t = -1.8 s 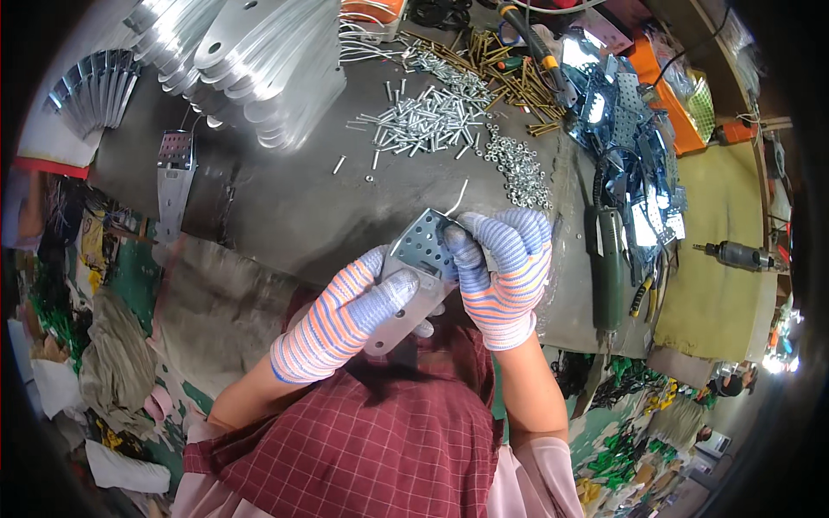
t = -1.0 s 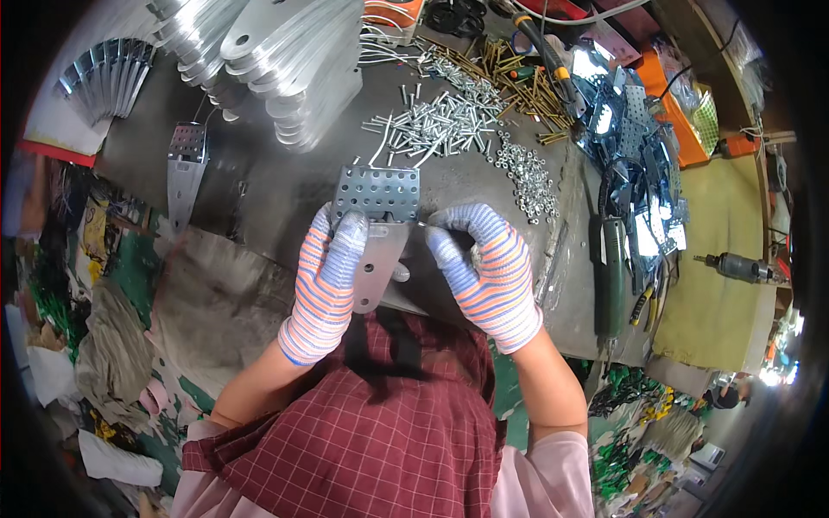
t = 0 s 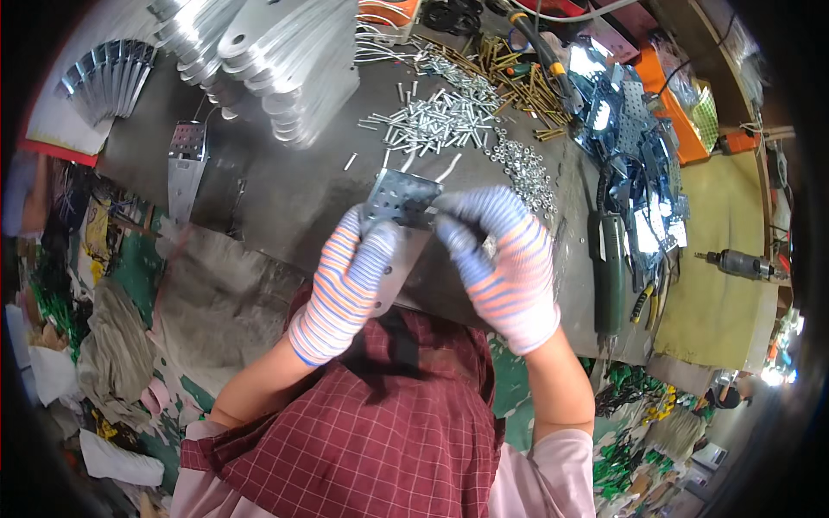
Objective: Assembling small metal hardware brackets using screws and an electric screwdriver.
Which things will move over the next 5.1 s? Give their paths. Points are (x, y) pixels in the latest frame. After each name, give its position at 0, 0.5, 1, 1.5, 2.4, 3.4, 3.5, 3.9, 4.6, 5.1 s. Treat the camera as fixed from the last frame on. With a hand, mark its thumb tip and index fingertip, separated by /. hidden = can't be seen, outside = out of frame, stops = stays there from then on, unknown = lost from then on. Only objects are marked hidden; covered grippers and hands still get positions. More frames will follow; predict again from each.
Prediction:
tapered metal plate with white wires: (399, 259) (438, 257) (569, 274) (594, 329) (565, 311) (519, 304) (523, 305) (522, 302) (520, 306) (516, 315)
perforated metal bracket: (403, 199) (452, 216) (582, 235) (611, 292) (577, 270) (528, 259) (531, 261) (535, 262) (540, 269) (538, 278)
perforated metal bracket: hidden hidden hidden (580, 79) (493, 245) (509, 257) (514, 261) (520, 259) (527, 262) (528, 272)
green electric screwdriver: (611, 273) (611, 273) (611, 273) (611, 273) (611, 273) (611, 273) (611, 273) (611, 273) (626, 266) (591, 338)
left hand: (386, 227)/(400, 212) (431, 261)/(433, 232) (577, 294)/(572, 257) (583, 106)/(577, 88) (484, 225)/(484, 216) (488, 237)/(481, 232) (490, 242)/(485, 235) (501, 256)/(491, 231) (522, 285)/(515, 271) (521, 297)/(515, 284)
right hand: (443, 226)/(449, 204) (443, 273)/(479, 250) (548, 297)/(588, 259) (584, 347)/(625, 313) (561, 333)/(594, 280) (505, 331)/(539, 276) (505, 333)/(540, 277) (506, 329)/(546, 281) (617, 290)/(636, 268) (634, 347)/(622, 308)

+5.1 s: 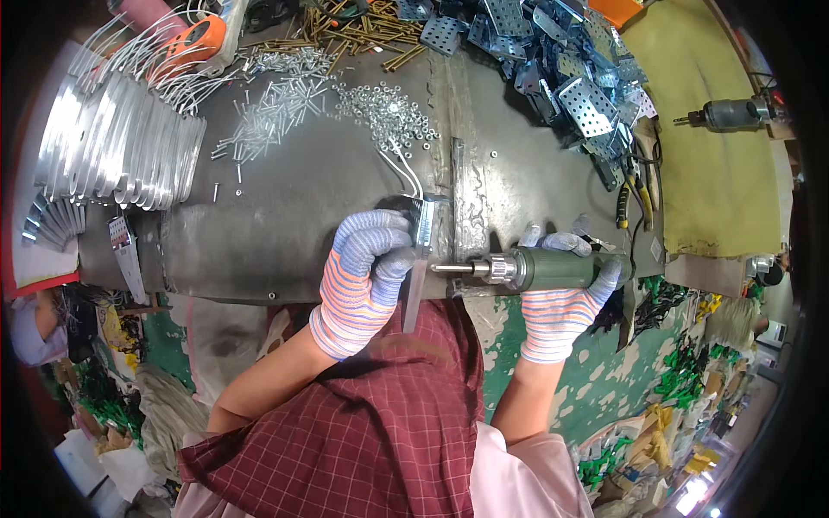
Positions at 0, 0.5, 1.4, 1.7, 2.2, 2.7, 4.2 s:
tapered metal plate with white wires: (417, 276) (419, 274) (422, 269) (424, 270) (419, 275) (417, 275) (396, 264)
perforated metal bracket: (413, 221) (416, 218) (419, 219) (424, 220) (414, 217) (412, 218) (386, 219)
green electric screwdriver: (551, 269) (548, 259) (547, 256) (552, 257) (549, 256) (546, 256) (559, 253)
left hand: (416, 252)/(401, 240) (419, 254)/(407, 239) (349, 148)/(345, 134) (360, 178)/(363, 166) (387, 243)/(406, 234) (401, 253)/(407, 244) (396, 310)/(379, 259)
right hand: (619, 264)/(587, 218) (610, 260)/(587, 217) (614, 254)/(591, 236) (617, 254)/(591, 217) (614, 254)/(590, 234) (607, 254)/(590, 231) (628, 264)/(606, 219)

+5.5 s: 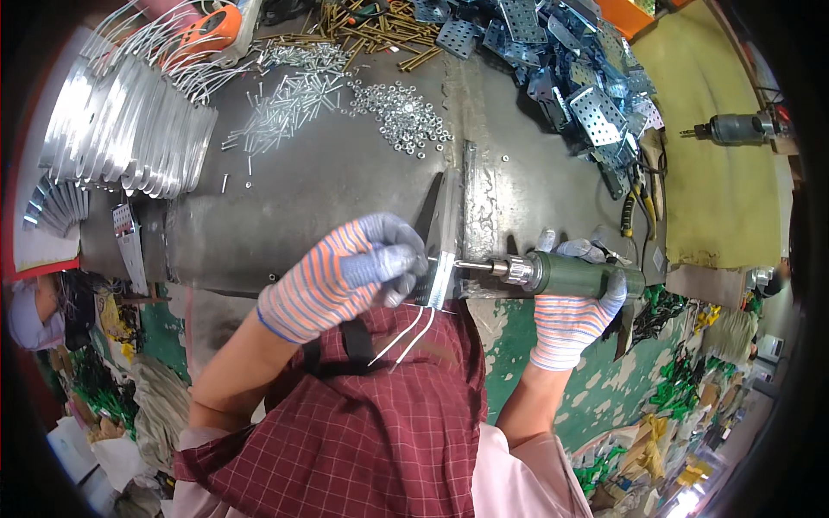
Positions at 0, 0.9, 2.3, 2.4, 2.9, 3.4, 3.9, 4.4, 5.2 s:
tapered metal plate with white wires: (447, 233) (438, 234) (126, 264) (113, 247) (121, 254) stops
perforated metal bracket: (446, 280) (441, 281) (132, 211) (111, 208) (127, 212) (124, 217) stops
green electric screwdriver: (566, 275) (567, 279) (568, 186) stops
tapered metal plate with white wires: hidden hidden hidden hidden hidden hidden (303, 217) (280, 243) (306, 281)
perforated metal bracket: hidden hidden hidden hidden hidden hidden (625, 149) (431, 220) (306, 216)
left hand: (406, 249)/(416, 242) (422, 269)/(418, 259) (185, 254)/(132, 244) (123, 240)/(94, 245) (129, 256)/(100, 244) (118, 155)/(113, 107) (284, 233)/(300, 195) (251, 233)/(278, 186) (292, 246)/(323, 231)
right hand: (626, 276)/(605, 253) (628, 285)/(616, 241) (539, 231)/(559, 199) (487, 237)/(497, 204) (469, 233)/(474, 207) (452, 239)/(458, 213) (628, 148)/(633, 132) (460, 243)/(471, 196) (324, 201)/(324, 180)

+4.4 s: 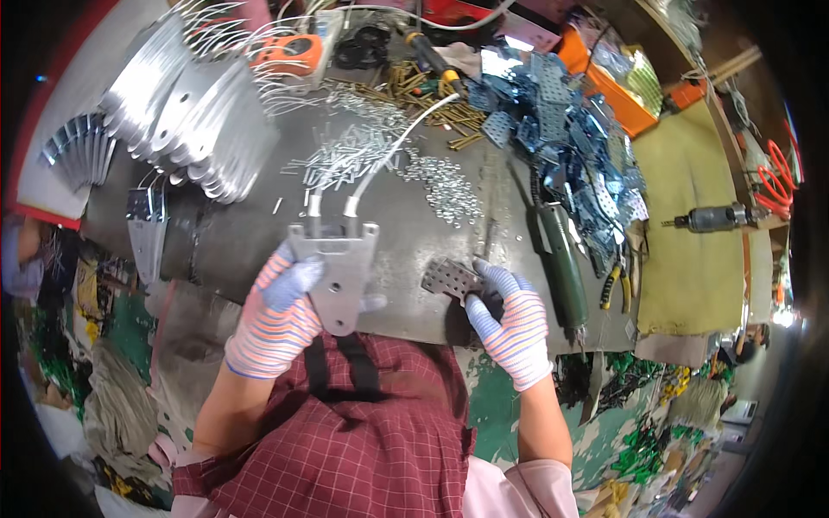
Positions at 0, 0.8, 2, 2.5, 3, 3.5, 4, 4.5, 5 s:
tapered metal plate with white wires: (335, 276) (348, 313) (313, 270) (293, 284) (299, 281) (322, 283) (348, 282) (358, 281) (358, 282)
perforated metal bracket: (452, 278) (360, 257) (325, 240) (289, 231) (290, 220) (326, 232) (364, 238) (383, 223) (376, 240)
left hand: (318, 261)/(338, 225) (344, 280)/(367, 272) (309, 264)/(313, 246) (269, 248)/(295, 241) (269, 240)/(297, 235) (321, 250)/(330, 245) (362, 269)/(361, 265) (363, 264)/(366, 262) (376, 274)/(371, 269)
right hand: (473, 301)/(487, 264) (378, 248)/(387, 231) (344, 253)/(360, 243) (319, 249)/(341, 246) (387, 164)/(385, 147) (357, 261)/(357, 240) (361, 277)/(366, 258) (392, 248)/(400, 231) (375, 274)/(382, 255)

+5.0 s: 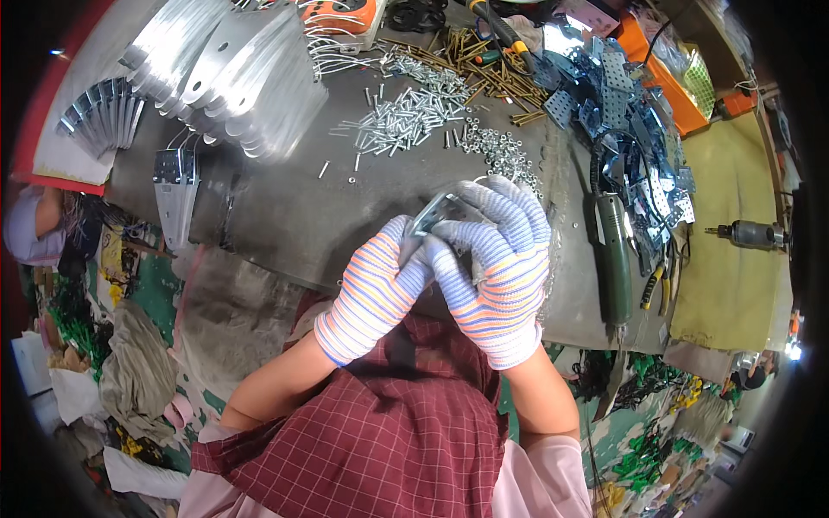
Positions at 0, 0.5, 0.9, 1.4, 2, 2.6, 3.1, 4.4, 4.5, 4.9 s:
green electric screwdriver: (613, 258) (613, 258) (613, 258) (613, 258) (613, 258) (613, 258) (613, 258) (613, 258) (613, 258) (629, 241)
tapered metal plate with white wires: (414, 256) (441, 270) (551, 277) (618, 358) (620, 337) (614, 344) (573, 313) (512, 297) (502, 294) (498, 304)
perforated metal bracket: (440, 214) (461, 207) (560, 228) (642, 328) (643, 308) (639, 310) (582, 264) (527, 253) (520, 254) (524, 261)
perforated metal bracket: hidden hidden hidden hidden (611, 138) (609, 197) stops
perforated metal bracket: hidden hidden hidden hidden hidden (578, 85) (451, 234) (510, 248) (502, 248) (509, 253)
left hand: (435, 249)/(429, 243) (444, 248)/(454, 225) (562, 313)/(547, 246) (646, 180)/(641, 164) (549, 115)/(555, 102) (592, 98)/(579, 77) (442, 225)/(437, 216) (502, 280)/(496, 263) (502, 281)/(497, 265) (500, 283)/(503, 269)
right hand: (438, 251)/(449, 231) (451, 279)/(500, 225) (526, 301)/(568, 253) (603, 369)/(646, 350) (606, 349)/(648, 329) (603, 354)/(644, 330) (569, 330)/(603, 276) (483, 323)/(527, 274) (511, 318)/(536, 277) (624, 268)/(644, 245)

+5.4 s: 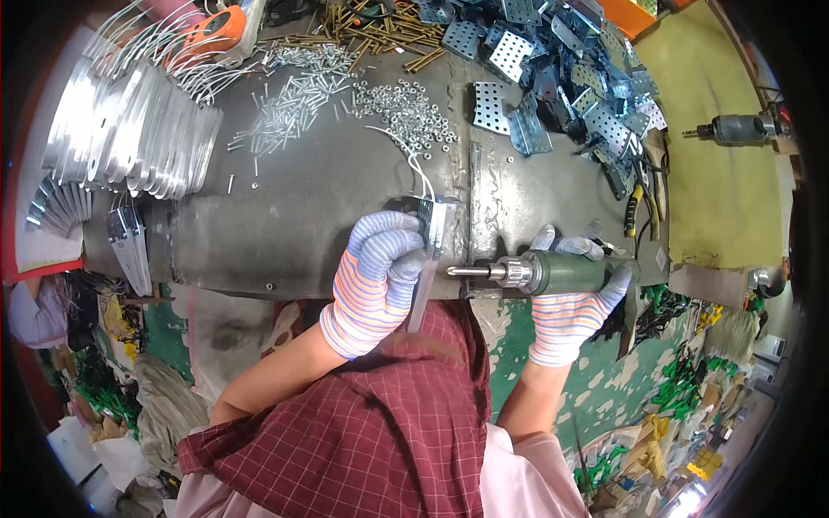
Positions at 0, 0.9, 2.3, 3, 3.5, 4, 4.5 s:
tapered metal plate with white wires: (425, 277) (426, 276) (425, 277) (422, 276) (418, 276) (407, 279) (408, 276)
perforated metal bracket: (442, 224) (445, 228) (446, 225) (442, 225) (433, 222) (415, 223) (418, 221)
perforated metal bracket: (424, 221) (425, 222) (423, 222) (420, 221) (412, 219) (393, 224) (397, 223)
left hand: (424, 257)/(412, 239) (426, 261)/(420, 239) (379, 237)/(390, 222) (405, 252)/(415, 242) (406, 254)/(401, 245) (405, 284)/(379, 239) (406, 289)/(383, 236)
right hand: (629, 273)/(604, 231) (613, 268)/(594, 229) (617, 264)/(592, 216) (612, 266)/(595, 234) (615, 279)/(605, 246) (609, 263)/(599, 218) (612, 270)/(605, 227)

